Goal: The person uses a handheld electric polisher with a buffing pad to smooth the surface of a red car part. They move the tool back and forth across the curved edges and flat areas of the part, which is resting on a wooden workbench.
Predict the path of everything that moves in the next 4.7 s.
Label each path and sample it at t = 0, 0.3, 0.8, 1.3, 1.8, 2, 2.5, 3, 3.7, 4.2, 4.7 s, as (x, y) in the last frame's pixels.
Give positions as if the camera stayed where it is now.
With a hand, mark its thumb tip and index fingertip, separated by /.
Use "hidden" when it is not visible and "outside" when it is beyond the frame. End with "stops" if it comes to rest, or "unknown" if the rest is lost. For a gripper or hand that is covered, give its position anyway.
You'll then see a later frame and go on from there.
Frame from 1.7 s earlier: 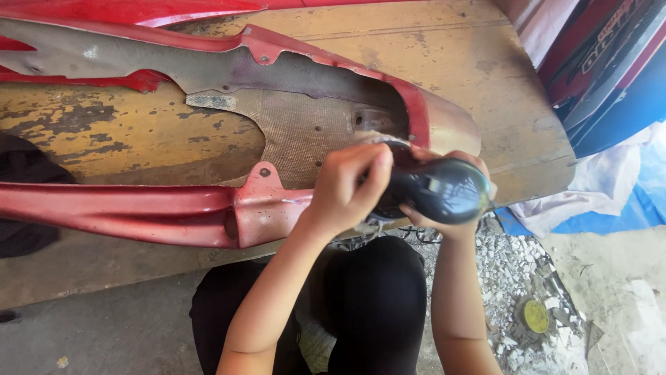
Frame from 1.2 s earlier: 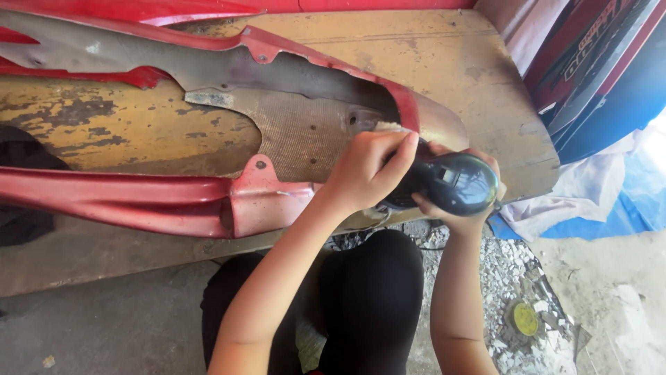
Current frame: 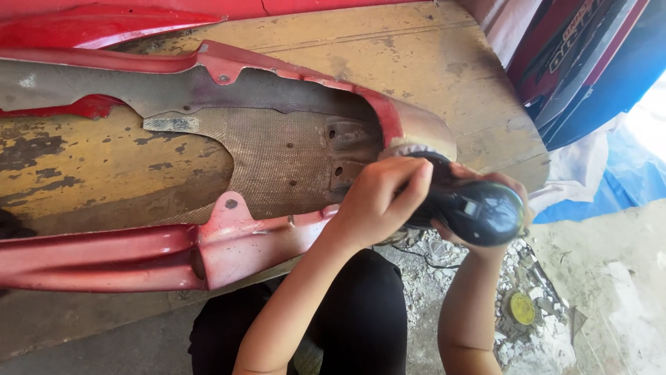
black electric polisher with buffing pad: (456, 203) (448, 196) (460, 186) (476, 183) (491, 175) (488, 171) (493, 168) (498, 181) (500, 176) (489, 151) (475, 125)
left hand: (426, 169)/(416, 185) (413, 156)/(406, 175) (431, 144)/(432, 156) (442, 145)/(437, 157) (476, 134)/(464, 146) (470, 126)/(459, 143) (488, 120)/(485, 140) (498, 129)/(493, 149) (499, 122)/(497, 146) (479, 88)/(462, 115) (459, 57)/(443, 92)
right hand: (434, 222)/(485, 179) (424, 215)/(477, 172) (433, 203)/(489, 162) (445, 195)/(506, 161) (462, 188)/(519, 153) (454, 187)/(509, 148) (464, 183)/(517, 142) (469, 189)/(527, 154) (469, 188)/(513, 149) (466, 165)/(518, 130) (462, 139)/(504, 99)

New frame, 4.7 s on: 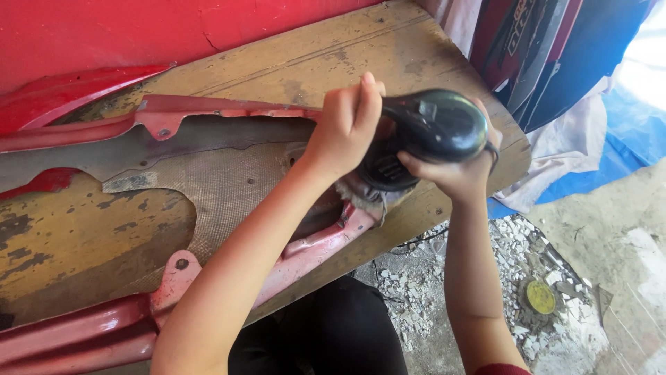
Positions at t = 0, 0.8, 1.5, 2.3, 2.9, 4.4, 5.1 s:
black electric polisher with buffing pad: (413, 140) (417, 130) (404, 121) (395, 111) (366, 77) (423, 102) (446, 110)
left hand: (374, 79)/(374, 113) (378, 63)/(382, 95) (356, 56)/(368, 75) (348, 42)/(357, 70) (294, 14)/(313, 32) (395, 27)/(388, 62) (429, 39)/(414, 74)
right hand: (405, 155)/(438, 106) (404, 142)/(443, 97) (394, 130)/(428, 78) (385, 120)/(416, 72) (357, 86)/(381, 33) (412, 111)/(437, 76) (436, 117)/(457, 90)

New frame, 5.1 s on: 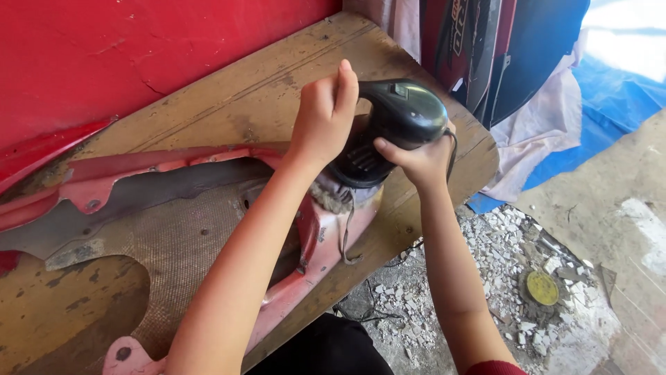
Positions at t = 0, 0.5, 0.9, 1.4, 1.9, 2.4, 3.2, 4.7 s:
black electric polisher with buffing pad: (385, 129) (375, 120) (380, 118) (412, 139) (419, 151) (415, 169) (351, 173) (294, 243)
left hand: (347, 63)/(346, 98) (336, 58)/(337, 92) (338, 58)/(340, 93) (387, 81)/(389, 112) (401, 96)/(399, 129) (387, 111)/(380, 142) (293, 117)/(303, 146) (200, 229)/(235, 235)
right hand: (377, 139)/(395, 106) (371, 128)/(388, 96) (374, 123)/(391, 94) (409, 148)/(430, 113) (415, 160)/(438, 125) (405, 177)/(431, 144) (338, 188)/(370, 137) (296, 254)/(314, 189)

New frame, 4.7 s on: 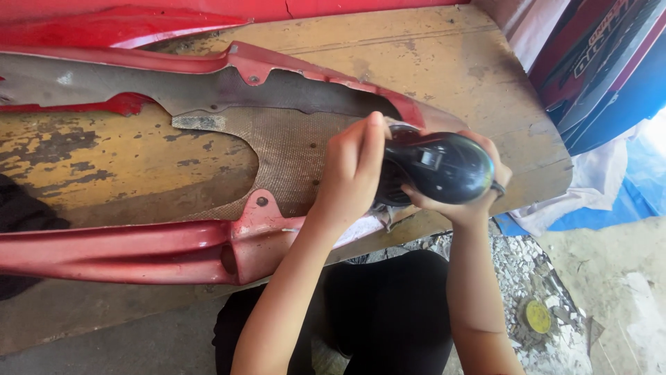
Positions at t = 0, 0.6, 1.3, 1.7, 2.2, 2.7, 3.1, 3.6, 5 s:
black electric polisher with buffing pad: (429, 170) (394, 166) (375, 158) (388, 162) (391, 162) (382, 169) (354, 175) (347, 175) (321, 172)
left hand: (378, 119)/(385, 141) (353, 118)/(354, 148) (330, 119)/(336, 146) (346, 122)/(351, 143) (346, 121)/(350, 141) (341, 131)/(342, 151) (310, 143)/(310, 171) (304, 145)/(302, 178) (276, 144)/(276, 186)
right hand: (407, 186)/(453, 135) (381, 186)/(410, 138) (365, 177)/(388, 128) (377, 182)/(406, 135) (377, 181)/(408, 133) (371, 189)/(400, 140) (350, 196)/(364, 146) (347, 189)/(357, 147) (318, 195)/(325, 147)

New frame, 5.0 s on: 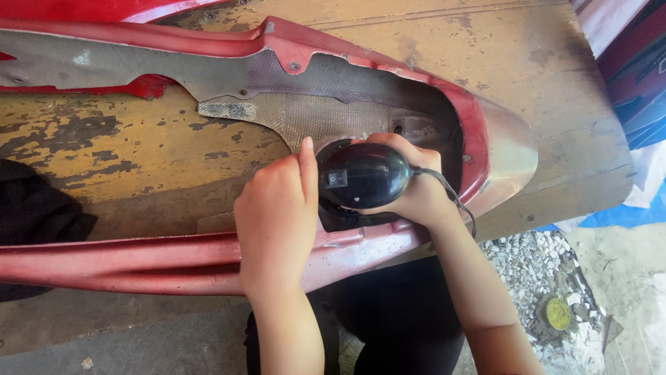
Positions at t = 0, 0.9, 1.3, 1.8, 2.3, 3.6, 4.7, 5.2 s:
black electric polisher with buffing pad: (359, 178) (352, 174) (351, 177) (350, 172) (348, 166) (395, 119) (424, 104) (422, 99)
left hand: (311, 146)/(306, 190) (300, 139)/(296, 174) (298, 142)/(293, 179) (297, 142)/(291, 174) (297, 141)/(288, 168) (361, 51)/(352, 83) (400, 24)/(384, 61) (395, 19)/(379, 59)
right hand: (352, 202)/(364, 147) (340, 201)/(359, 139) (338, 207)/(354, 148) (336, 200)/(352, 141) (335, 192)/(348, 136) (389, 131)/(417, 85) (418, 113)/(454, 76) (417, 110)/(456, 75)

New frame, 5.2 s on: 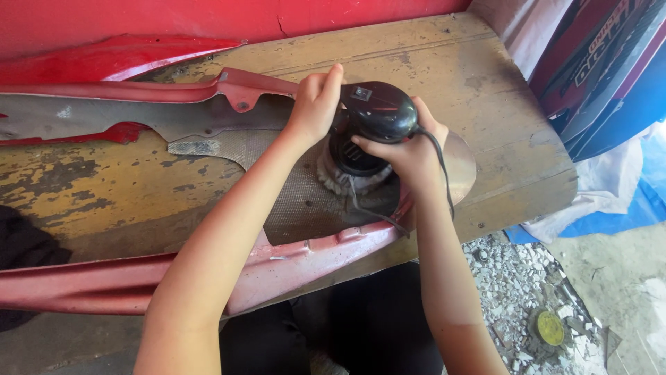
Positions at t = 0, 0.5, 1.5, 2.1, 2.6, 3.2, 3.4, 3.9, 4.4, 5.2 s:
black electric polisher with buffing pad: (366, 129) (332, 126) (308, 139) (285, 138) (294, 151) (317, 159) (317, 168) (334, 170) (340, 173) (377, 184)
left hand: (337, 66)/(331, 99) (292, 62)/(296, 93) (275, 69)/(282, 101) (242, 79)/(250, 112) (251, 97)/(255, 129) (278, 109)/(277, 138) (282, 112)/(279, 144) (302, 117)/(297, 146) (306, 121)/(303, 147) (341, 131)/(333, 153)
right hand: (356, 139)/(386, 108) (319, 139)/(348, 102) (300, 151)/(317, 104) (277, 157)/(294, 111) (290, 173)/(300, 123) (313, 179)/(325, 131) (316, 188)/(327, 133) (334, 190)/(349, 143) (339, 193)/(358, 148) (376, 210)/(393, 159)

